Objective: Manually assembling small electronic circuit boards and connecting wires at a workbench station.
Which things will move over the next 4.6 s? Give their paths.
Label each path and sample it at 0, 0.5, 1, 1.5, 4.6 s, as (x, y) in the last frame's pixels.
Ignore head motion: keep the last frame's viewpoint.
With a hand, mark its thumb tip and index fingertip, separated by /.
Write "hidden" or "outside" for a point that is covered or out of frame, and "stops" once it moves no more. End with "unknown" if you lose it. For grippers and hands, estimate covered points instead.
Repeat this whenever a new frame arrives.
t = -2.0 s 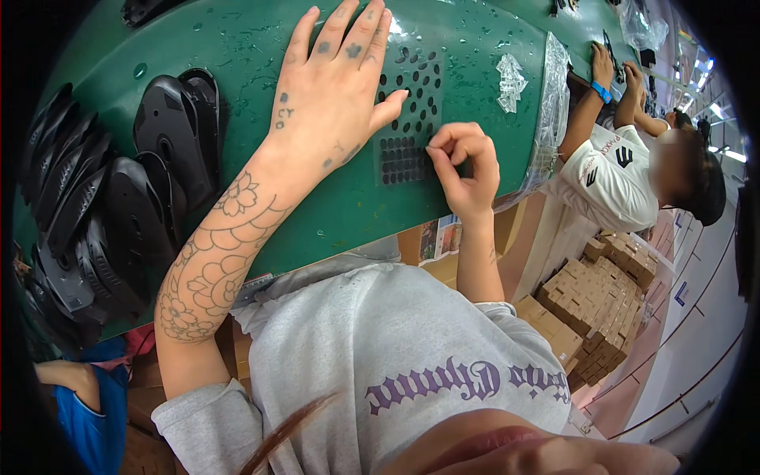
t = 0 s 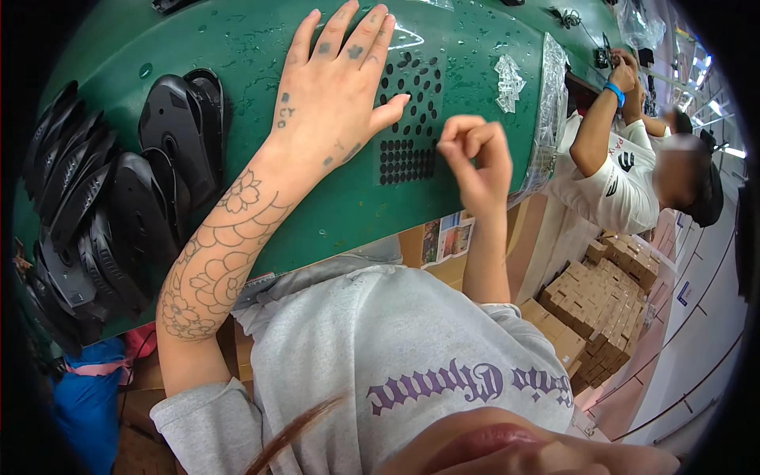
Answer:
right hand: (439, 143)/(462, 151) (400, 55)/(413, 51) (428, 134)/(451, 144) (415, 154)/(440, 162) (456, 96)/(482, 99)

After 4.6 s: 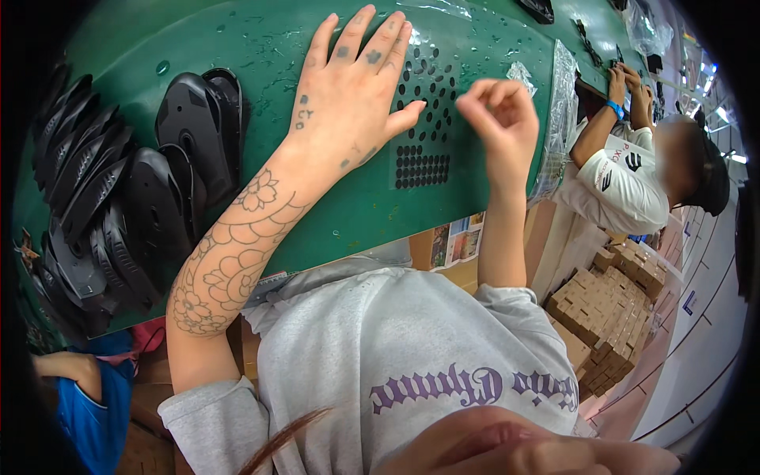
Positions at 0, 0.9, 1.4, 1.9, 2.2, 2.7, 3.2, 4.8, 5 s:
small black oval pad: hidden hidden hidden hidden hidden hidden (475, 137) outside outside
right hand: (467, 100)/(492, 103) (423, 156)/(443, 159) (418, 158)/(441, 162) (452, 81)/(481, 84) (451, 55)/(473, 57) (476, 112)/(490, 97) (486, 150)/(490, 124) (484, 14)/(475, 10) (485, 3)/outside

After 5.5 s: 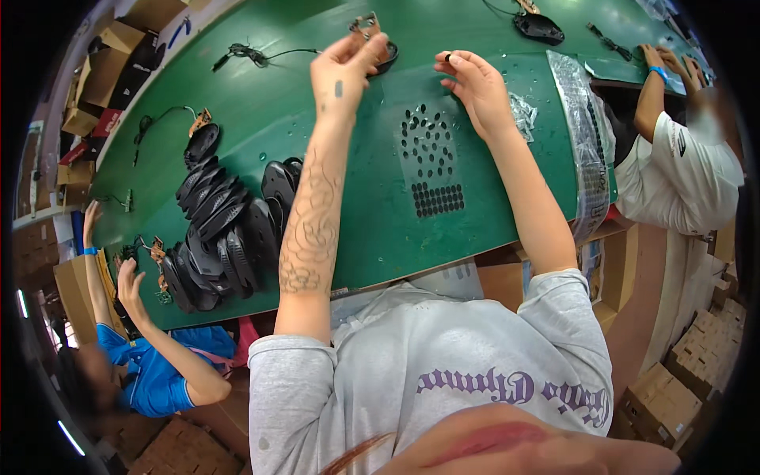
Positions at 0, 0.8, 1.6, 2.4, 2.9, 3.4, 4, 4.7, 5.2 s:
brown circuit board with cable: (366, 27) (409, 91) (413, 94) (423, 86) (422, 86) (419, 91) (410, 98) (408, 100) outside
small black oval pad: (448, 57) (429, 80) (426, 82) hidden hidden hidden hidden hidden hidden
left hand: (381, 42)/(376, 43) (413, 104)/(412, 93) (415, 108)/(414, 95) (393, 117)/(396, 110) (401, 122)/(400, 117) (396, 104)/(393, 98) (397, 103)/(395, 95) (387, 100)/(380, 86) outside
right hand: (454, 58)/(443, 56) (433, 83)/(429, 81) (431, 88)/(429, 86) (437, 78)/(430, 79) (436, 79)/(429, 78) (434, 84)/(426, 83) unknown

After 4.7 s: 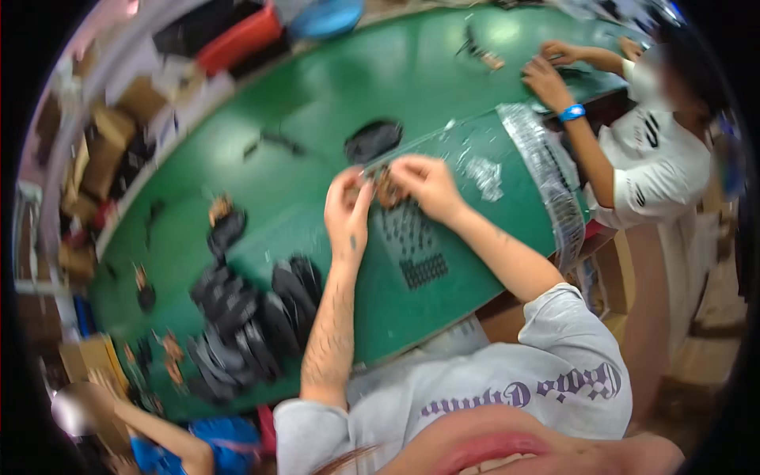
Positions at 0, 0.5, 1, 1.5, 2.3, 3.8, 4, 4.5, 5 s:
brown circuit board with cable: (387, 186) (277, 78) (359, 95) (388, 105) stops
brown circuit board with cable: (220, 209) (220, 209) (220, 209) (220, 209) (220, 209) (219, 167) (299, 149) (377, 181) (379, 184)
left hand: (368, 189)/(360, 176) (252, 78)/(263, 75) (353, 86)/(348, 82) (366, 193)/(352, 163) (399, 217)/(371, 185) (237, 173)/(228, 179) (290, 128)/(293, 124) (373, 160)/(372, 152) (375, 162)/(374, 152)
right hand: (395, 176)/(389, 177) (381, 162)/(375, 156) (380, 144)/(376, 139) (377, 162)/(369, 154) (395, 179)/(377, 166) (380, 139)/(380, 121) (392, 149)/(396, 135) (397, 143)/(401, 122) (396, 148)/(402, 125)

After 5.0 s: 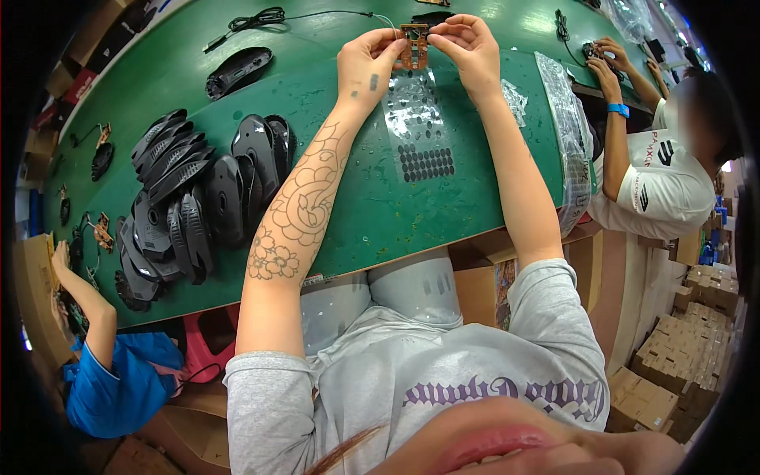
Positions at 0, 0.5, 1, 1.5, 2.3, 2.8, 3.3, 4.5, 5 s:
brown circuit board with cable: (413, 46) (416, 51) (445, 33) (443, 40) (432, 43) (432, 46) (423, 56) (426, 64) (425, 54)
left hand: (402, 44)/(404, 36) (403, 46)/(406, 40) (409, 79)/(404, 74) (399, 76)/(395, 71) (395, 68)/(395, 62) (395, 51)/(396, 46) (396, 54)/(397, 48) (414, 58)/(417, 54) (419, 49)/(413, 41)
right hand: (430, 39)/(444, 21) (431, 41)/(443, 29) (440, 32)/(452, 31) (434, 34)/(445, 36) (428, 37)/(439, 35) (433, 41)/(441, 38) (429, 43)/(436, 41) (455, 46)/(457, 42) (459, 45)/(469, 45)

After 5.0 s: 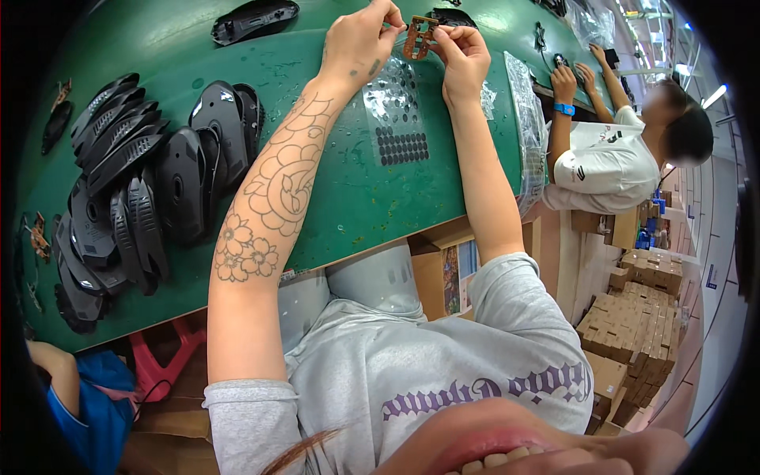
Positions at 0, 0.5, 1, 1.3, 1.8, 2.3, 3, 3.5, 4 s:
brown circuit board with cable: (418, 38) (415, 38) (403, 42) (394, 34) (395, 40) stops
left hand: (401, 32)/(397, 24) (397, 30)/(389, 27) (383, 34)/(372, 41) (378, 25)/(368, 31) (375, 30)/(369, 24) (375, 27)/(378, 16) stops
right hand: (441, 35)/(450, 37) (438, 35)/(447, 40) (424, 41)/(443, 52) (411, 34)/(426, 37) (412, 34)/(419, 31) (409, 27)/(406, 19) (412, 27)/(399, 29) stops

